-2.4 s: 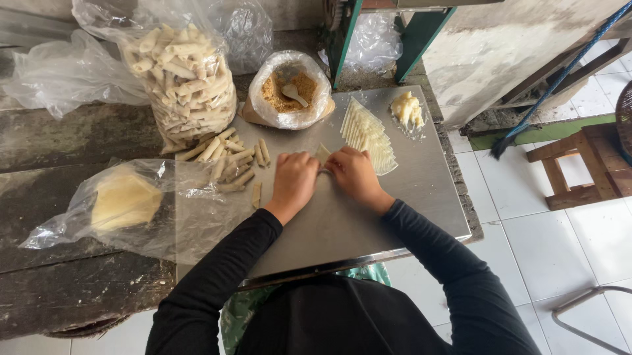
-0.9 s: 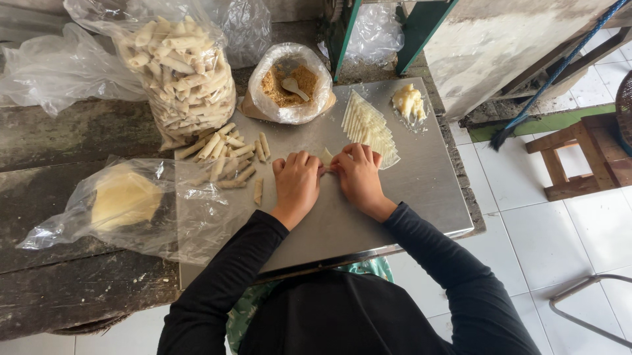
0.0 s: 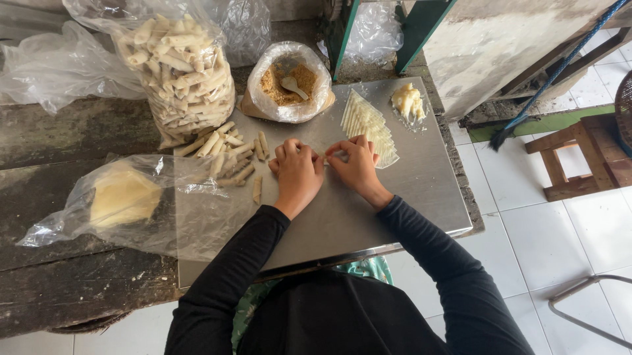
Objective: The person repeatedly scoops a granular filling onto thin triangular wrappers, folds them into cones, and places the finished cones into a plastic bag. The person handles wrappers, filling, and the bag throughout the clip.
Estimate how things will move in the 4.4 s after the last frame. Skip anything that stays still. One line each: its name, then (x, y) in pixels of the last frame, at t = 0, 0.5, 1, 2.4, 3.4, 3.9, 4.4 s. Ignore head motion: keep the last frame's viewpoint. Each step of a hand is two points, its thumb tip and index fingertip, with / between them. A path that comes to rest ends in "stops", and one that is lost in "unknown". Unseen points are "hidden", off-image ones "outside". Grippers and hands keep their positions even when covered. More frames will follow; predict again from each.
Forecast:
small plastic spoon: (292, 86) (292, 86) (292, 86) (292, 86) (287, 76) (338, 109) (333, 166)
thin pastry wrapper: (325, 161) (319, 131) (307, 124) (299, 154) (273, 127) stops
thin pastry wrapper: hidden hidden (371, 153) (323, 159) (323, 159) (327, 159) (328, 158)
left hand: (321, 162)/(314, 160) (317, 129)/(307, 129) (311, 127)/(304, 123) (313, 147)/(307, 140) (312, 164)/(299, 161) (316, 175)/(302, 165) (312, 169)/(305, 167)
right hand: (329, 160)/(330, 155) (321, 118)/(328, 116) (364, 167)/(370, 152) (316, 116)/(318, 107) (304, 52)/(300, 53) (377, 94)/(366, 95) (358, 179)/(350, 172)

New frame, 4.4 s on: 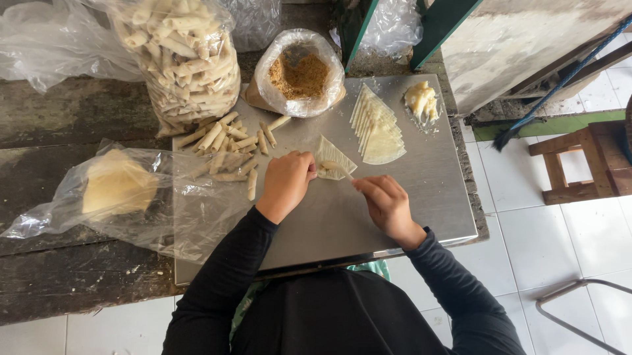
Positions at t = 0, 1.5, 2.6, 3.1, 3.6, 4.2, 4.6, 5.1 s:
small plastic spoon: (339, 170) (295, 85) stops
thin pastry wrapper: (334, 161) (329, 158) (327, 156) (324, 159) (327, 162) (322, 164) stops
left hand: (316, 173)/(310, 171) (327, 178)/(325, 172) (328, 176)/(320, 170) (323, 165)/(320, 163) (322, 166)/(315, 168) (322, 170)/(316, 168) (323, 169)/(318, 168) (316, 165)/(312, 164)
right hand: (365, 189)/(358, 182) (341, 164)/(345, 157) (337, 167)/(336, 160) (329, 161)/(333, 155) (330, 167)/(336, 163) (330, 167)/(332, 162) (334, 174)/(332, 168) (335, 174)/(325, 166)

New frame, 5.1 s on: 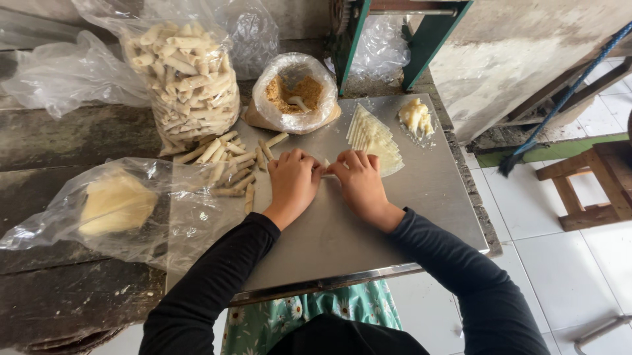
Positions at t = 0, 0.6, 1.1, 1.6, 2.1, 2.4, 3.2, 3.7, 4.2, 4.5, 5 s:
small plastic spoon: (297, 103) (297, 103) (297, 103) (297, 103) (297, 103) (297, 103) (310, 89) (346, 120) (344, 174) (353, 175) (302, 95)
thin pastry wrapper: (326, 169) (324, 157) (323, 149) (274, 167) hidden hidden hidden hidden hidden hidden hidden
thin pastry wrapper: hidden hidden (376, 168) (387, 149) (360, 133) (338, 169) (347, 165) (338, 171) stops
left hand: (321, 168)/(317, 168) (316, 173)/(321, 152) (321, 153)/(316, 149) (350, 172)/(354, 164) (334, 175)/(331, 166) (273, 166)/(270, 163) (337, 176)/(327, 171) (322, 175)/(317, 171) (317, 179)/(313, 168) (319, 177)/(314, 168) (329, 177)/(324, 175)
right hand: (340, 177)/(330, 169) (339, 158)/(326, 140) (372, 179)/(376, 165) (394, 141)/(392, 140) (365, 134)/(360, 128) (326, 134)/(326, 117) (338, 70)/(329, 75) (383, 109)/(372, 110) (373, 180)/(367, 173) (387, 194)/(372, 186) (330, 126)/(330, 107)

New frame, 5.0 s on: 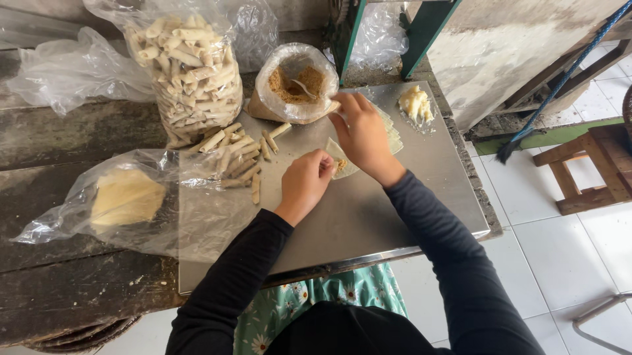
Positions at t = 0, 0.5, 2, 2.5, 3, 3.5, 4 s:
thin pastry wrapper: (340, 163) (338, 159) (333, 149) (335, 158) (335, 155) (330, 147) (311, 134)
left hand: (333, 167)/(328, 165) (336, 180)/(334, 174) (332, 160)/(329, 162) (336, 161)/(327, 162) (334, 159)/(330, 157) (322, 147)/(318, 137) (312, 134)/(306, 140)
right hand: (333, 115)/(334, 97) (355, 167)/(361, 160) (339, 161)/(340, 156) (339, 164)/(341, 157) (340, 160)/(341, 152) (332, 143)/(341, 134) (358, 143)/(363, 136)

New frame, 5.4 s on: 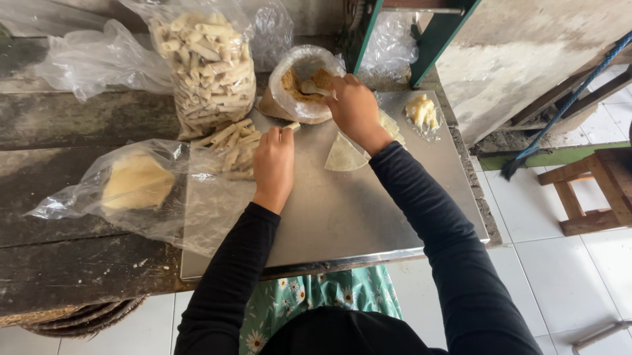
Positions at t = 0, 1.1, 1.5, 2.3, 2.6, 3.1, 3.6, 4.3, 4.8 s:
small plastic spoon: (314, 88) (326, 84) (326, 87) (352, 163) (362, 163) (312, 89) stops
left hand: (285, 145)/(287, 136) (332, 161)/(326, 152) (328, 164)/(322, 154) (326, 166)/(321, 157) (326, 162)/(322, 155) (337, 166)/(329, 157) (340, 165)/(333, 166) (334, 177)/(338, 167) (336, 176)/(335, 169)
right hand: (328, 98)/(332, 89) (352, 71)/(349, 73) (353, 74)/(349, 78) (382, 171)/(374, 164) (393, 179)/(382, 171) (340, 117)/(345, 93) (357, 165)/(363, 161) (343, 181)/(341, 164) (343, 178)/(339, 167)

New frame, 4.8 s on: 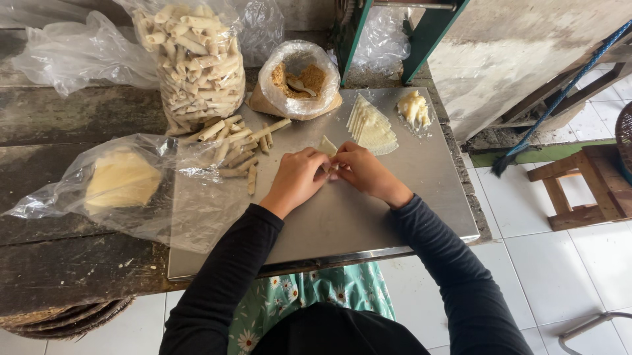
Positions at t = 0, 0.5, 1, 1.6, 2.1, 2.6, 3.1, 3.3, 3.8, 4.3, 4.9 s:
thin pastry wrapper: (330, 155) (326, 151) (327, 154) (327, 150) (326, 151) (323, 150) (323, 137) (321, 133) (285, 124) hidden hidden
thin pastry wrapper: hidden hidden hidden hidden hidden hidden hidden hidden (366, 146) (388, 112) (338, 147)
left hand: (326, 175)/(324, 168) (322, 154)/(318, 152) (321, 163)/(319, 158) (325, 155)/(321, 156) (324, 156)/(320, 153) (319, 146)/(312, 144) (323, 144)/(321, 134) (321, 137)/(313, 136) (296, 130)/(281, 118) (364, 147)/(368, 140) (324, 151)/(321, 148)
right hand: (333, 177)/(328, 165) (328, 156)/(330, 155) (330, 163)/(336, 160) (332, 157)/(334, 152) (332, 156)/(332, 150) (336, 154)/(328, 149) (342, 140)/(325, 116) (358, 140)/(357, 127) (363, 155)/(368, 147) (400, 98)/(400, 97) (333, 108)/(335, 99)

